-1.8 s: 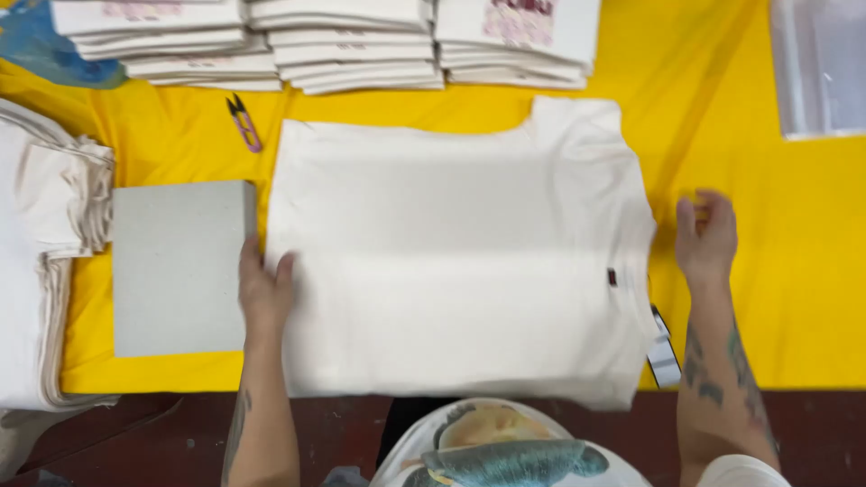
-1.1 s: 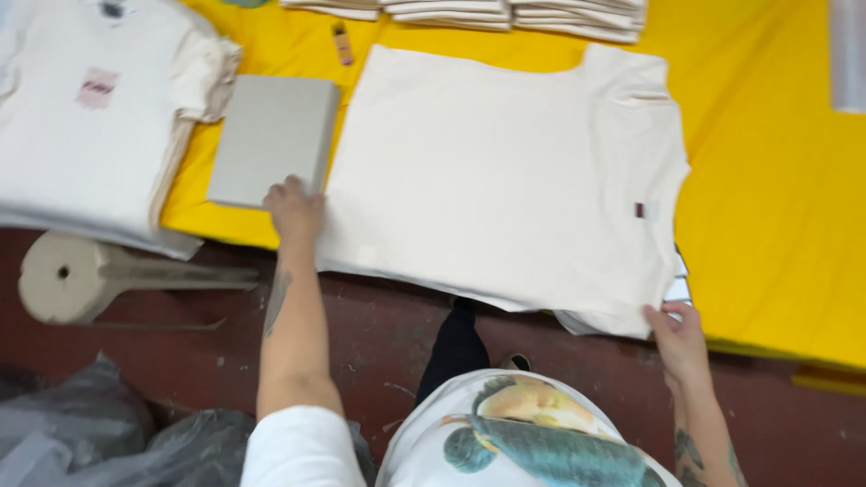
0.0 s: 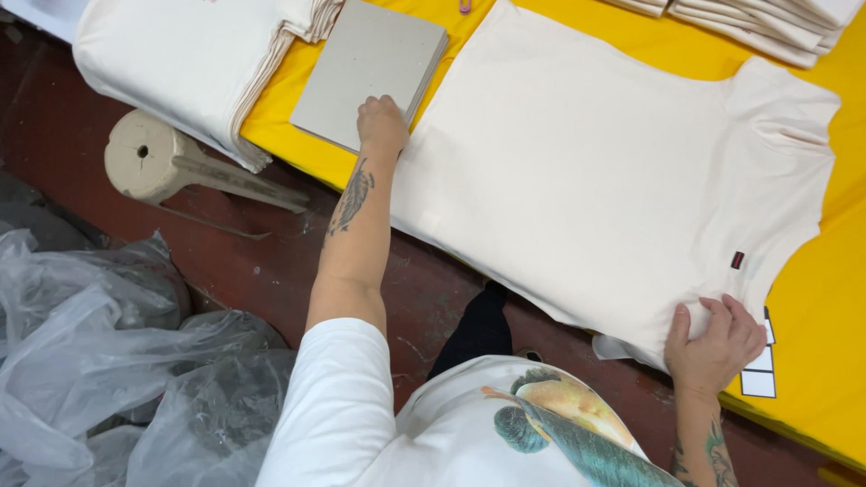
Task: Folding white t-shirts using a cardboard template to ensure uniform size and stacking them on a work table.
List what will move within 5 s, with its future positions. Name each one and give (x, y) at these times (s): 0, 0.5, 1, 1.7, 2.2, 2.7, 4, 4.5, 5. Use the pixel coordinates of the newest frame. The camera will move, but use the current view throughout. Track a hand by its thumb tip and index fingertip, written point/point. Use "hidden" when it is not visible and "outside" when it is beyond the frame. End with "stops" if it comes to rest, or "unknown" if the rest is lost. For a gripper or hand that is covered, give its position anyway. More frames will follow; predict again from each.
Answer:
grey cardboard template sheet: (368, 77) (370, 75) (368, 72) (365, 73) (368, 69) (668, 217) (693, 247) (689, 241) (638, 264)
left hand: (392, 126)/(389, 110) (402, 124)/(400, 108) (390, 99)/(389, 96) (391, 103)/(382, 115) (399, 106)/(386, 112) (582, 275)/(596, 269) (753, 215)/(762, 207) (757, 217)/(768, 210) (759, 136)/(788, 85)
right hand: (686, 305)/(706, 303) (690, 300)/(706, 296) (688, 301)/(706, 299) (689, 304)/(710, 302) (690, 301)/(711, 300) (767, 320)/(720, 300) (689, 258)/(723, 246) (700, 244)/(729, 228) (704, 247)/(731, 229)

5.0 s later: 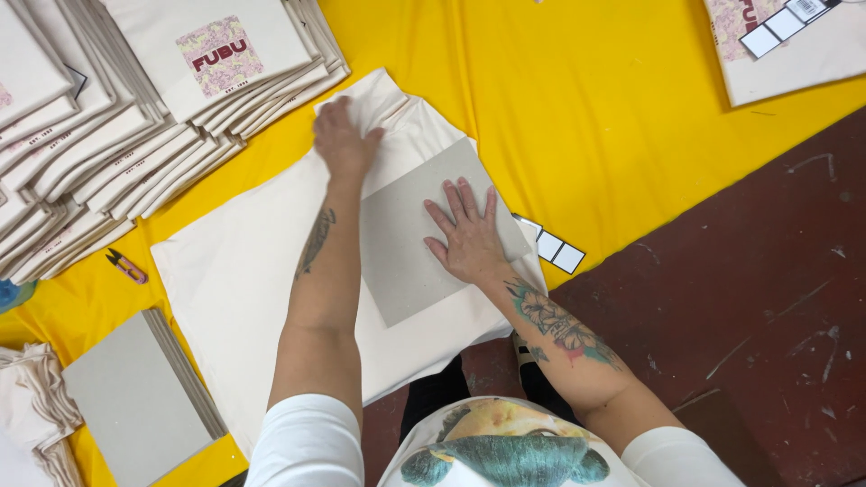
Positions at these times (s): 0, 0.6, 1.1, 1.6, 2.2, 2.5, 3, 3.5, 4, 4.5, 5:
cream-white FUBU t-shirt with hang tag: (345, 264) (356, 306) (348, 302) (342, 295) (364, 301) (365, 304) (354, 308) stops
left hand: (377, 132)/(345, 99) (425, 249)/(417, 245) (343, 246)/(351, 230) (167, 300)/(167, 299) (238, 365)/(227, 342) (209, 367)/(210, 364) (433, 277)/(422, 250) (466, 291)/(470, 289) (463, 284)/(467, 270) (489, 274)/(488, 272) (494, 279)/(488, 281)
right hand: (425, 239)/(427, 205) (452, 217)/(450, 190) (436, 226)/(443, 220) (439, 224)/(432, 202) (422, 241)/(426, 206) (432, 233)/(444, 201) (436, 226)/(449, 204) (440, 220)/(448, 187) (460, 207)/(451, 184) (451, 210)/(449, 186) (437, 224)/(437, 200)

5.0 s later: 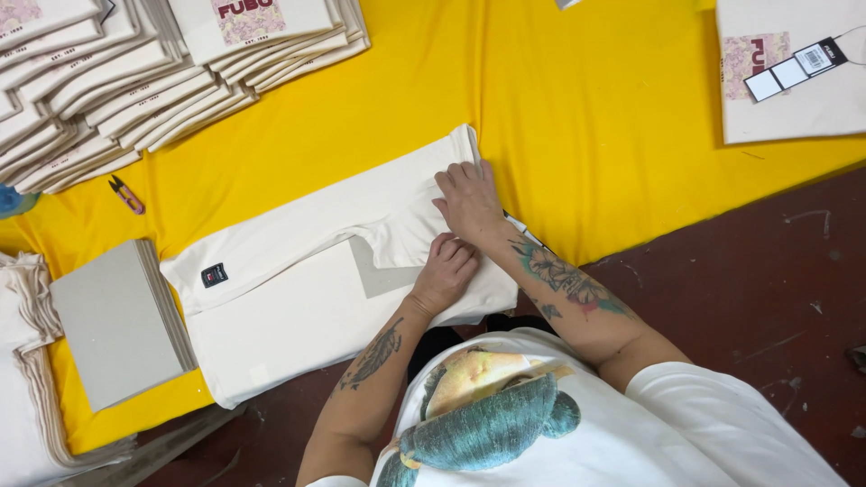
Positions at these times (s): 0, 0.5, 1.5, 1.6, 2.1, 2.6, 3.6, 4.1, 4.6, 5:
cream-white FUBU t-shirt with hang tag: (345, 271) (349, 265) (350, 264) (349, 267) (359, 260) (362, 259) (347, 251) (332, 254) stops
left hand: (479, 260)/(474, 261) (477, 262)/(477, 258) (455, 253)/(448, 239) (450, 252)/(450, 247) (487, 260)/(481, 242) (489, 327)/(488, 329) (367, 231)/(404, 238) (367, 211)/(414, 202) (459, 230)/(462, 218) (457, 219)/(460, 210)
right hand: (436, 199)/(440, 176) (448, 192)/(442, 182) (451, 197)/(449, 187) (451, 190)/(450, 179) (450, 216)/(449, 176) (451, 213)/(449, 178) (463, 197)/(464, 194) (464, 269)/(460, 226) (466, 255)/(464, 225) (503, 250)/(467, 222)

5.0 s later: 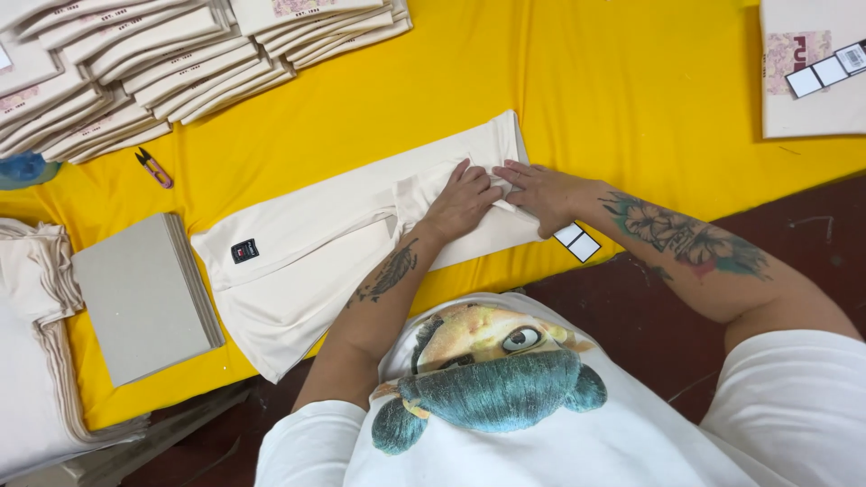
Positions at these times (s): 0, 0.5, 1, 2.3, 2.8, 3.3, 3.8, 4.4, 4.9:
left hand: (494, 203)/(498, 195) (490, 200)/(491, 191) (497, 202)/(495, 188) (452, 169)/(456, 159) (322, 333)/(324, 307) (218, 289)/(189, 274) (205, 270)/(189, 257) (205, 233)/(205, 221) (414, 218)/(417, 211)
right hand: (544, 234)/(507, 205) (544, 238)/(505, 207) (550, 239)/(547, 227) (490, 181)/(498, 179) (498, 175)/(504, 174) (507, 171)/(510, 173) (512, 168)/(514, 170) (511, 168)/(515, 169) (505, 172)/(514, 169)

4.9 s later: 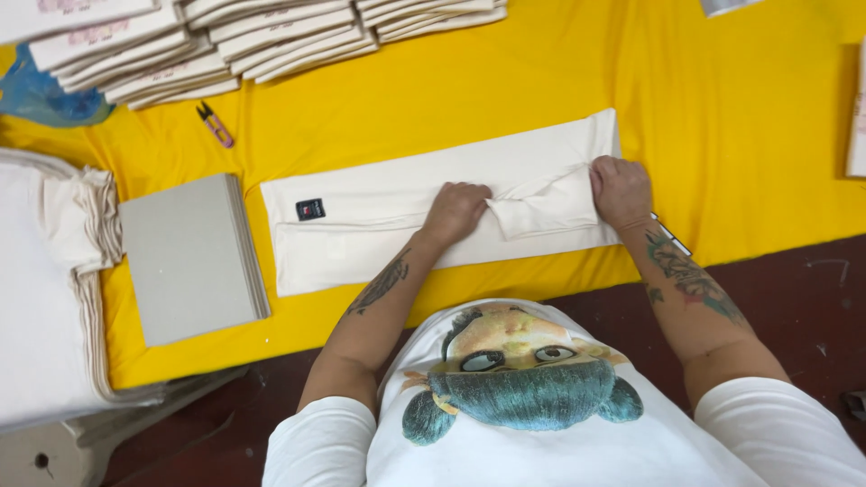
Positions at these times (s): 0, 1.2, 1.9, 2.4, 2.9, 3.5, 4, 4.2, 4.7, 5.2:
cream-white FUBU t-shirt with hang tag: (447, 210) (458, 207) (465, 201) (555, 177) (583, 169) (587, 176) (576, 185) (585, 165) (518, 193) (514, 194)
left hand: (486, 204)/(491, 198) (462, 197)/(476, 185) (298, 198)/(298, 188) (667, 158)/(637, 144) (534, 199)/(536, 190) (554, 239)/(556, 204) (502, 197)/(490, 186) (534, 166)/(523, 150) (440, 238)/(470, 241) (468, 273)/(480, 257)
right hand: (587, 169)/(597, 168) (535, 217)/(545, 194) (477, 269)/(485, 222) (475, 270)/(485, 265) (658, 207)/(694, 200) (557, 196)/(574, 157) (573, 185)/(590, 149) (619, 148)/(635, 122) (638, 179)/(673, 170) (592, 215)/(599, 205)

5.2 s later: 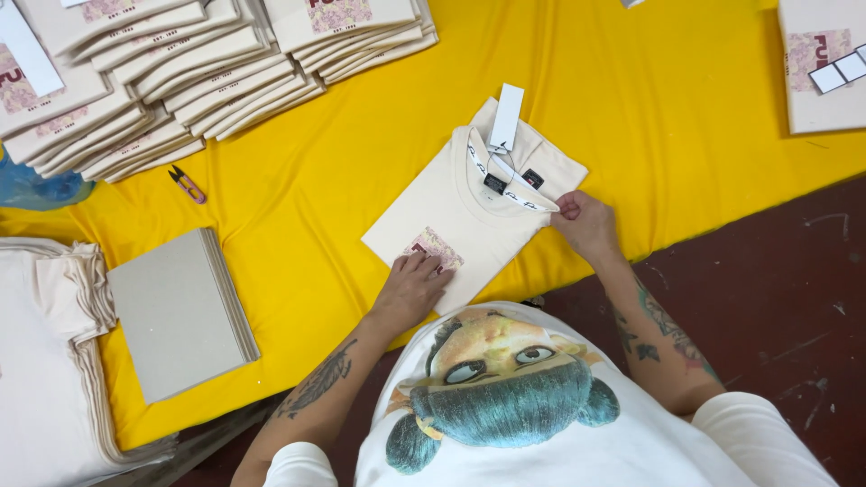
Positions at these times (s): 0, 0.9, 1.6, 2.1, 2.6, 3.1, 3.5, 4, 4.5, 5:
cream-white FUBU t-shirt with hang tag: (474, 210) (471, 212) (474, 214) (476, 215) (466, 222) (463, 228) (462, 218) (455, 215) (464, 225) (461, 227)
left hand: (443, 292)/(452, 275) (521, 150)/(512, 141) (502, 151)/(474, 136) (501, 153)/(479, 157) (471, 155)/(469, 164) (477, 149)/(470, 154) (468, 144)/(465, 139) (534, 213)/(547, 190) (551, 218)/(552, 216) (552, 207)/(553, 202)
right hand: (552, 218)/(558, 207) (538, 150)/(550, 146) (524, 154)/(518, 132) (527, 156)/(515, 130) (477, 174)/(476, 183) (477, 174)/(461, 149) (464, 143)/(463, 157) (546, 197)/(533, 180) (525, 180)/(503, 205) (511, 169)/(488, 212)

